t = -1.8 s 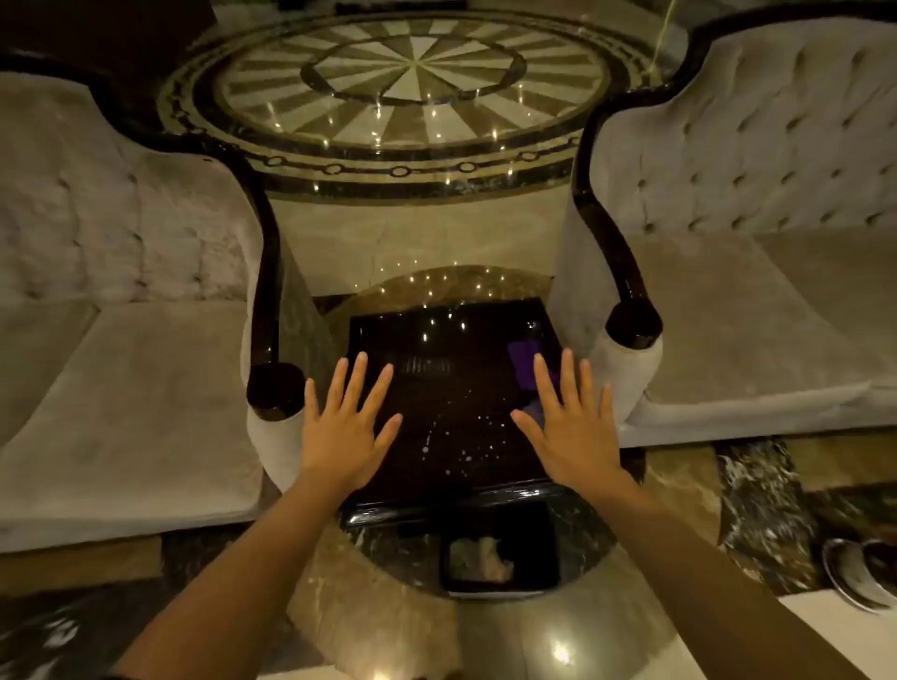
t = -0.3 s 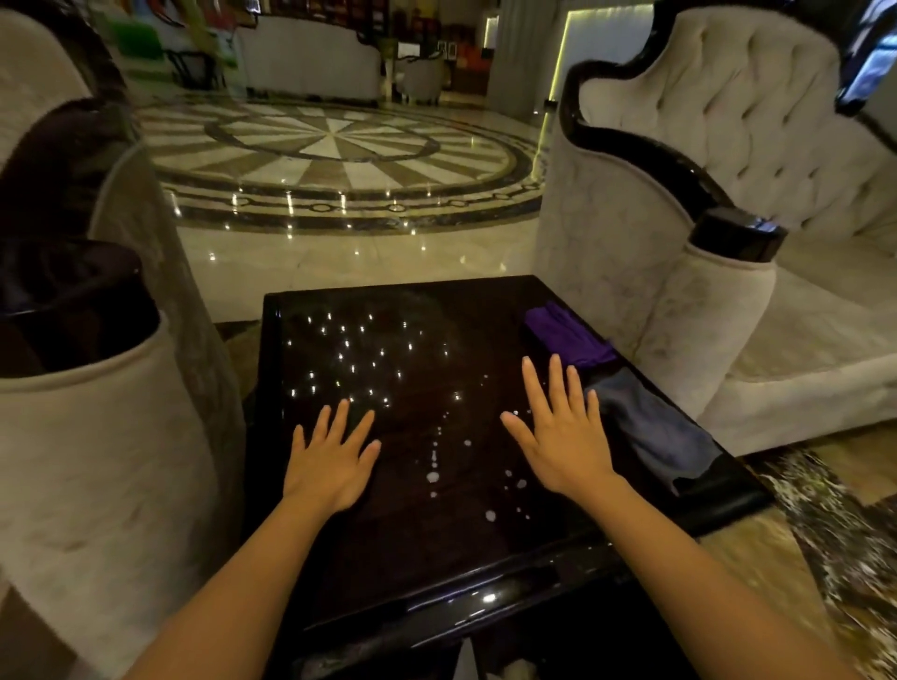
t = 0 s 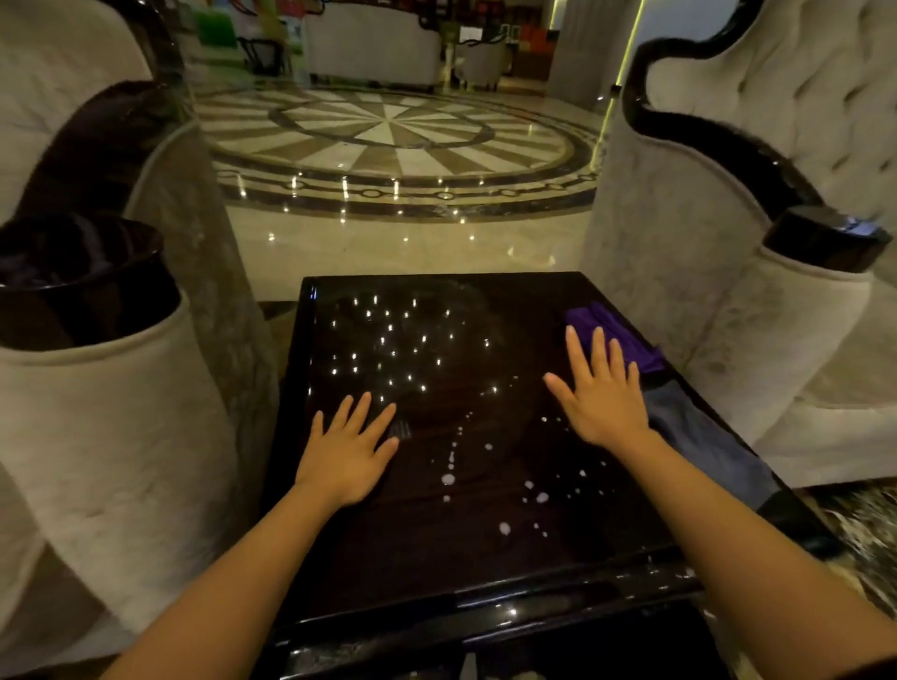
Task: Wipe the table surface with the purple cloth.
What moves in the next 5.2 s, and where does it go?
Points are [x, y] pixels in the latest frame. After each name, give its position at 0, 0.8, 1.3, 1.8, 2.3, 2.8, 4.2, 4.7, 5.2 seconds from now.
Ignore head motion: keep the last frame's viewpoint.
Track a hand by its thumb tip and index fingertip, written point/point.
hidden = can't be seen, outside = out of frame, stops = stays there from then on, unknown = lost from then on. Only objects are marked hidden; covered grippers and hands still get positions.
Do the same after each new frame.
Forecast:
purple cloth: [612, 335] [606, 336] [556, 343] [493, 384] [475, 460] [535, 540] [568, 384] [572, 439] [645, 626]
left hand: [393, 436]/[389, 398] [391, 438]/[384, 398] [392, 437]/[387, 398] [392, 436]/[387, 399] [390, 438]/[385, 400] [391, 436]/[386, 401] [474, 473]/[466, 429] [475, 474]/[466, 431] [486, 484]/[478, 437]
right hand: [549, 373]/[574, 327] [582, 334]/[595, 318] [534, 347]/[536, 329] [482, 397]/[470, 375] [481, 486]/[452, 460] [555, 558]/[514, 541] [569, 380]/[569, 354] [577, 446]/[553, 424] [658, 635]/[613, 606]

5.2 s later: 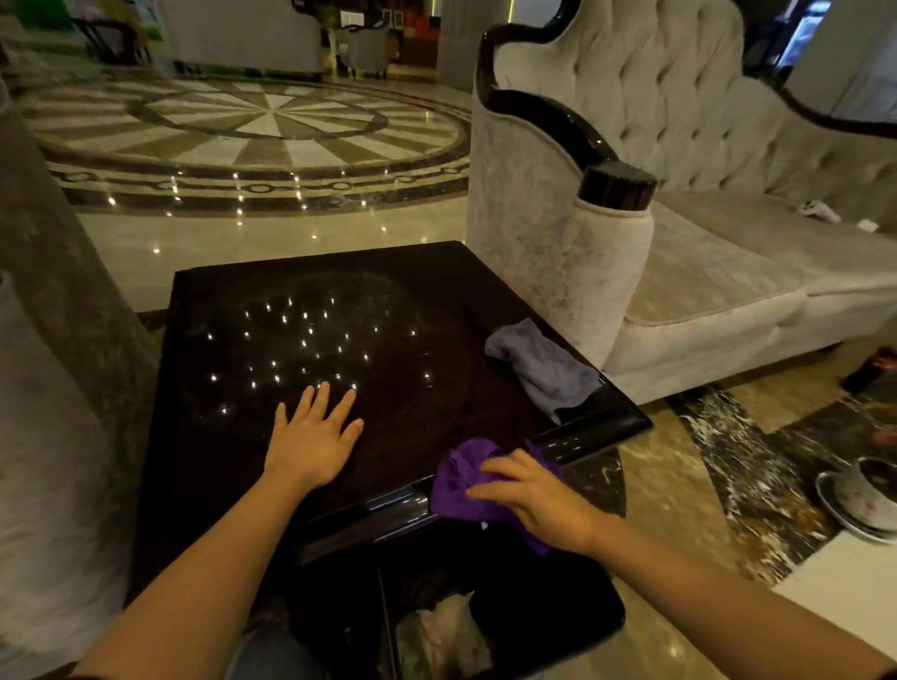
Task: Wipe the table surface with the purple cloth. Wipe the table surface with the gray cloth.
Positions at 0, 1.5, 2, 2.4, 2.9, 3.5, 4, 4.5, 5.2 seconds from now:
purple cloth: [485, 488] [454, 495] [505, 541] [531, 493] [535, 480] [518, 388] [460, 277] [455, 291] [465, 290]
gray cloth: [542, 366] [542, 366] [542, 366] [542, 366] [542, 366] [542, 366] [542, 366] [542, 366] [524, 357]
left hand: [357, 418]/[347, 382] [348, 410]/[338, 379] [346, 407]/[339, 378] [396, 471]/[414, 421] [474, 584]/[490, 508] [380, 420]/[384, 374] [329, 364]/[321, 334] [329, 366]/[321, 336] [336, 360]/[328, 332]
right hand: [494, 490]/[462, 482] [441, 477]/[433, 434] [493, 530]/[467, 506] [531, 468]/[519, 448] [542, 457]/[530, 436] [519, 358]/[513, 342] [456, 255]/[454, 245] [444, 284]/[449, 271] [491, 347]/[499, 314]

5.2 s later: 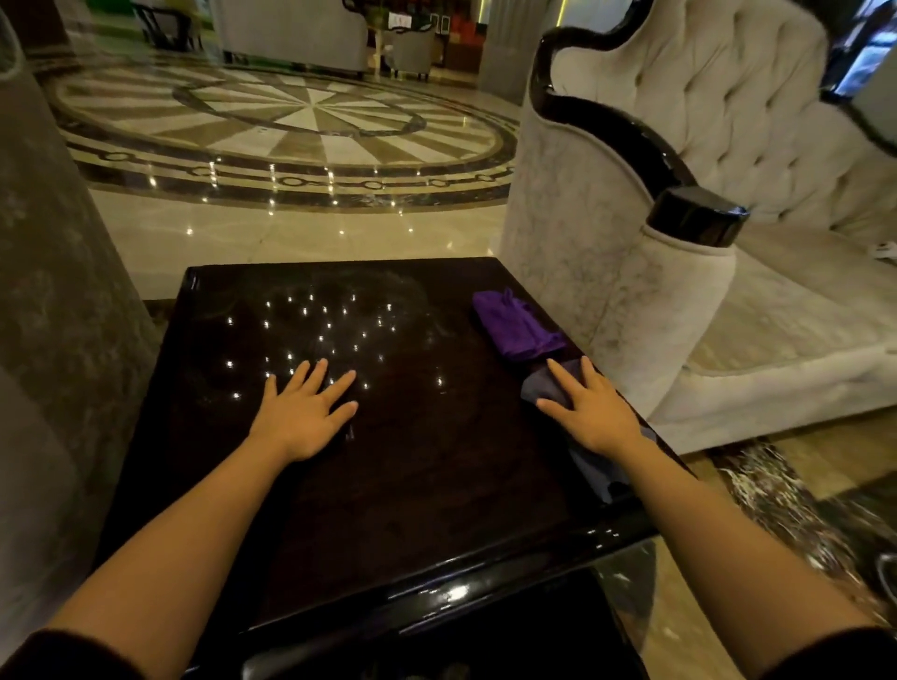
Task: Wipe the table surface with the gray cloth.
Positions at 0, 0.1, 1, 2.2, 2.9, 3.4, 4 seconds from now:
gray cloth: [586, 428] [577, 412] [388, 352] [444, 619] [450, 390] [465, 463] [496, 623]
left hand: [356, 399]/[350, 363] [347, 388]/[342, 352] [276, 442]/[264, 400] [275, 462]/[262, 421] stops
right hand: [538, 399]/[549, 358] [541, 394]/[554, 358] [381, 339]/[369, 307] [432, 581]/[395, 570] [439, 364]/[438, 345] [441, 455]/[434, 412] [463, 549]/[444, 512]

